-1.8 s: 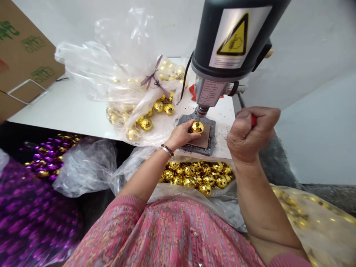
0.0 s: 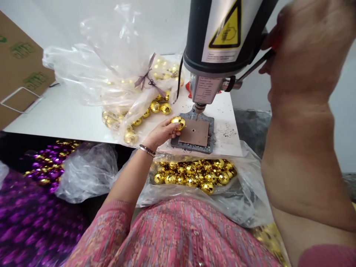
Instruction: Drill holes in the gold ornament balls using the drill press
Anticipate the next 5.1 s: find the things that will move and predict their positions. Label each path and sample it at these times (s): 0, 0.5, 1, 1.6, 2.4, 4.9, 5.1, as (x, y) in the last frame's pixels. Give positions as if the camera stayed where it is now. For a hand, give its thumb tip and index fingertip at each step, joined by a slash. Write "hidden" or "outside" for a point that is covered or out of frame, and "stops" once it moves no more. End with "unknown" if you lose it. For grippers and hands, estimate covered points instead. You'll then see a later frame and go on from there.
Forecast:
drill press lever with red knob: (258, 64) (257, 62) (257, 60) (246, 101) (251, 82) (254, 61) (255, 75)
gold ornament ball: (177, 123) (191, 125) (196, 126) (196, 126) (192, 128) hidden hidden
gold ornament ball: (166, 108) (166, 108) (166, 108) (166, 108) (166, 108) (195, 126) (196, 126)
left hand: (180, 123)/(182, 122) (193, 130)/(192, 122) (199, 133)/(196, 119) (199, 133)/(197, 120) (197, 136)/(195, 125) (198, 133)/(194, 118) (198, 133)/(195, 119)

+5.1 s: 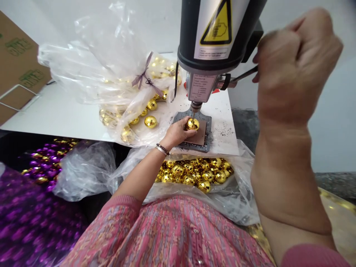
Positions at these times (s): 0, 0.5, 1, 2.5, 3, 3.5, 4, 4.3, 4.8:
drill press lever with red knob: (248, 73) (239, 99) (234, 102) (249, 69) (246, 77) (242, 85) (238, 93) (237, 98) (235, 99)
gold ornament ball: (150, 122) (150, 122) (150, 122) (177, 123) (186, 123) (192, 125) stops
left hand: (195, 132)/(192, 118) (194, 132)/(192, 118) (195, 132)/(193, 120) (180, 119)/(179, 121) (189, 129)/(186, 122) (194, 133)/(194, 119) stops
right hand: (269, 32)/(276, 53) (239, 106)/(233, 106) (236, 113)/(230, 112) (280, 10)/(277, 40) unknown

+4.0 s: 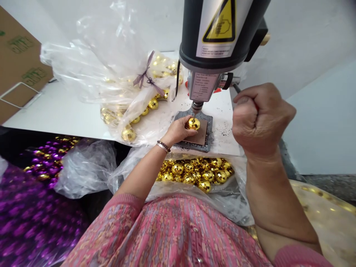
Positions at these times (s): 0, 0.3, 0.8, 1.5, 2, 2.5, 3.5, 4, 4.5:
drill press lever with red knob: (240, 93) (239, 97) (237, 98) (246, 82) (243, 84) (243, 85) (253, 62) (251, 62) (249, 61)
gold ornament ball: hidden hidden hidden hidden hidden (155, 129) (168, 122) (187, 122) (193, 125)
left hand: (196, 132)/(194, 118) (196, 132)/(195, 119) (196, 132)/(195, 121) (138, 131)/(126, 125) (114, 109)/(116, 110) (130, 126)/(129, 116) (170, 119)/(169, 114) (191, 126)/(189, 121) (194, 132)/(194, 118)
right hand: (239, 102)/(232, 104) (237, 107)/(229, 108) (244, 104)/(231, 107) (277, 54)/(259, 75) (272, 61)/(259, 82) (283, 55)/(262, 81) (276, 12)/(258, 39) unknown

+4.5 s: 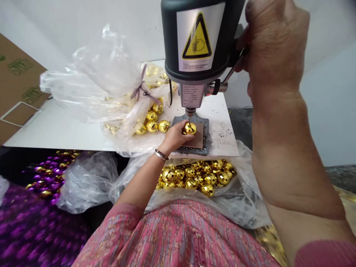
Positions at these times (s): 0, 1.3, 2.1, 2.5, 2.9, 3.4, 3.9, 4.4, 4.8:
drill press lever with red knob: (234, 67) (224, 106) (231, 87) (231, 88) (231, 88) (231, 88) (231, 89) (232, 98) (229, 103)
gold ornament ball: (164, 126) (164, 126) (164, 126) (165, 127) (168, 127) (180, 128) (187, 128) stops
left hand: (192, 137)/(190, 122) (193, 137)/(190, 122) (160, 124)/(163, 118) (168, 129)/(167, 121) (170, 122)/(169, 118) (185, 129)/(185, 125) (191, 133)/(188, 123) (194, 135)/(192, 124) (193, 135)/(191, 124)
right hand: outside/(250, 29) (227, 117)/(223, 115) (251, 57)/(247, 82) (247, 67)/(245, 85) (246, 68)/(242, 85) (247, 65)/(240, 83) (240, 70)/(243, 87) (227, 100)/(228, 104) (226, 109)/(224, 110)

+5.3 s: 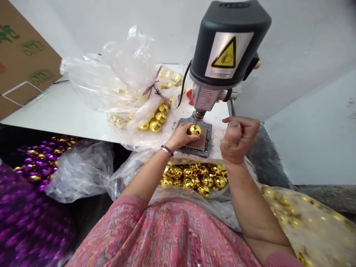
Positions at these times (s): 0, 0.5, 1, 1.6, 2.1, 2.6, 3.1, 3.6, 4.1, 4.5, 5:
drill press lever with red knob: (234, 111) (245, 92) (243, 95) (242, 96) (243, 96) (245, 90) (244, 100) (238, 109) (237, 110) (244, 93) (243, 95)
gold ornament ball: (195, 131) (192, 143) hidden hidden hidden hidden hidden hidden hidden hidden hidden
gold ornament ball: (155, 126) (155, 126) (154, 125) (159, 124) (185, 129) (193, 130) (195, 130) (195, 131) (195, 131) (190, 145) hidden
left hand: (196, 137)/(195, 126) (193, 153)/(195, 138) (155, 123)/(157, 118) (166, 132)/(164, 117) (189, 132)/(185, 122) (195, 137)/(194, 126) (196, 139)/(196, 125) (196, 138)/(196, 124) (196, 139)/(195, 124) (191, 154)/(192, 137) (161, 123)/(165, 112)
right hand: (236, 120)/(229, 122) (272, 64)/(260, 84) (269, 75)/(256, 91) (264, 78)/(259, 95) (258, 77)/(251, 92) (262, 56)/(266, 74) (249, 96)/(249, 104) (237, 114)/(234, 117) (241, 115)/(233, 118) (267, 68)/(257, 87) (259, 76)/(253, 93)

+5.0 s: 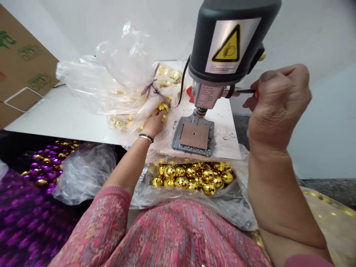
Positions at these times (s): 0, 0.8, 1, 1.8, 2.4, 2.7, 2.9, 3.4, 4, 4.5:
drill press lever with red knob: (247, 91) (246, 94) (245, 95) (252, 74) (251, 78) (248, 96) (244, 102) (241, 109) (248, 90) (246, 93)
gold ornament ball: (162, 116) (174, 132) (178, 138) (191, 126) (196, 129) (196, 130) (196, 129) (196, 130) (191, 131) hidden
left hand: (162, 123)/(166, 112) (168, 130)/(177, 122) (175, 141)/(183, 127) (195, 129)/(188, 124) (200, 136)/(197, 123) (200, 137)/(198, 124) (199, 137)/(197, 123) (200, 137)/(197, 124) (196, 138)/(192, 129) (165, 112)/(164, 108)
right hand: (266, 70)/(259, 88) (265, 80)/(253, 92) (261, 82)/(252, 93) (279, 18)/(276, 37) (274, 24)/(279, 46) (248, 96)/(254, 102) (243, 105)/(242, 109) (240, 114)/(235, 115) (276, 64)/(265, 82) (268, 72)/(262, 91)

